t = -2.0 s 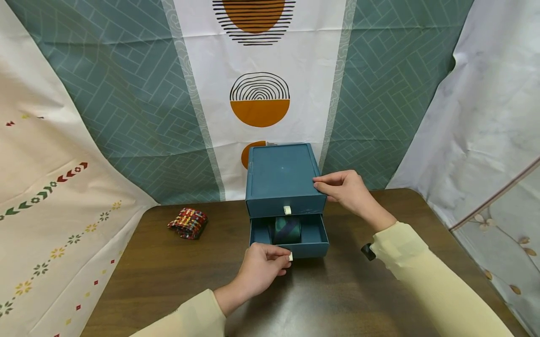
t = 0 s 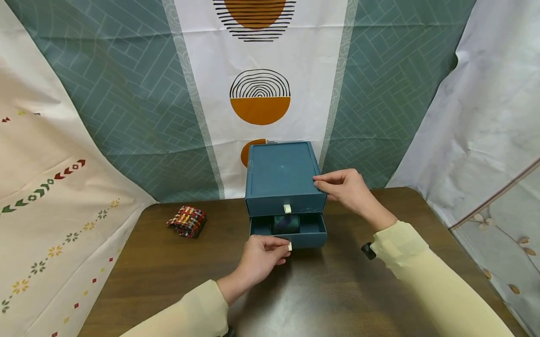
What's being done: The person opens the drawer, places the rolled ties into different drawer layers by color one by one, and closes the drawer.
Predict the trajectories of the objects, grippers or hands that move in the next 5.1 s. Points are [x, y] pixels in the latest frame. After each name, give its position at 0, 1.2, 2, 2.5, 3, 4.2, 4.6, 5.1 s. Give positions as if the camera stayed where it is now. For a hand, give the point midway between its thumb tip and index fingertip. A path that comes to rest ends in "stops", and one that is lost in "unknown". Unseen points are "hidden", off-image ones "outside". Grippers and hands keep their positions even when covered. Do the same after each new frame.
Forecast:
left hand: [287, 248] [286, 243] [287, 240] [286, 238] [285, 237] [286, 232] stops

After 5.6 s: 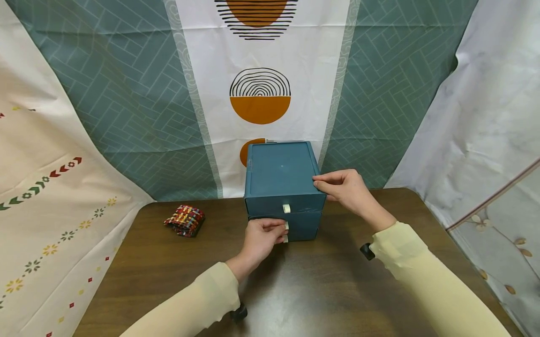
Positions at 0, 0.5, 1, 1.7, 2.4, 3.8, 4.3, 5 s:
left hand: [283, 225] [283, 225] [280, 226] [277, 238] [283, 238] [283, 240] [283, 240] [284, 246]

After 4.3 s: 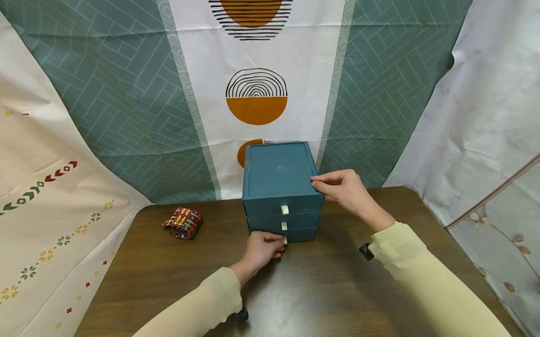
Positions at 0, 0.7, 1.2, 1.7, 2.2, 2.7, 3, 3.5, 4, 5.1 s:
teal plastic drawer with white pull tab: [285, 235] [284, 239] [284, 241] [284, 244] [284, 247] [285, 250] [285, 251] [286, 254] [287, 257] [287, 259]
left hand: [282, 241] [282, 247] [283, 252] [283, 258] [284, 263] [284, 270] [283, 274] [284, 281] [284, 289] [288, 243]

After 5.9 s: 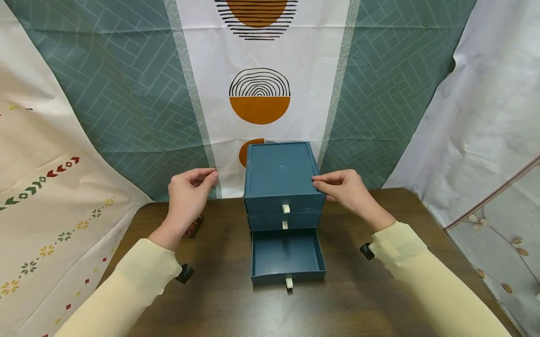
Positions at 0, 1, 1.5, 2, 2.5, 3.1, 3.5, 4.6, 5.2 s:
rolled red multicolored plaid tie: [193, 226] [188, 221] [191, 220] [194, 218] [199, 215] [198, 196] [202, 192] [232, 186] [272, 233]
left hand: [214, 173] [172, 214] unknown

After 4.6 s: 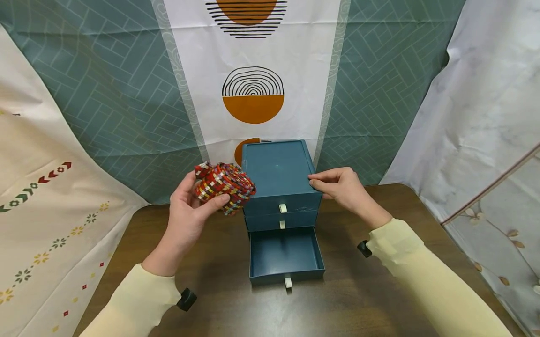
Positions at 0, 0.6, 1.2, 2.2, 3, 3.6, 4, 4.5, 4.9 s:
rolled red multicolored plaid tie: [225, 187] [268, 234] [271, 248] [284, 253] stops
left hand: [216, 182] [266, 229] [274, 245] [285, 246] [281, 241] [274, 238] [272, 240] [268, 242] [276, 255]

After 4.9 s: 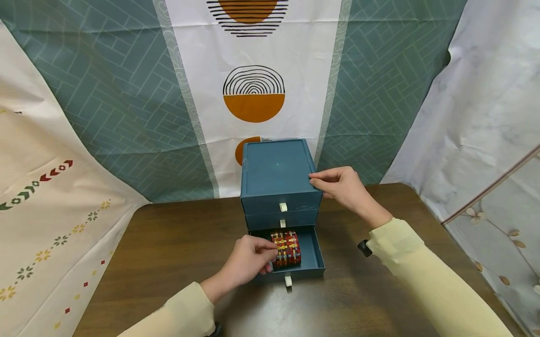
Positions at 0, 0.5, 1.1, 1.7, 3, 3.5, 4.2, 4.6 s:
teal plastic drawer with white pull tab: [288, 261] [288, 261] [287, 260] [287, 260] [286, 258] [286, 255] [285, 251] [285, 249]
left hand: [276, 254] [288, 279] [289, 282] [287, 285] [286, 277] [285, 275] [285, 269] [284, 266]

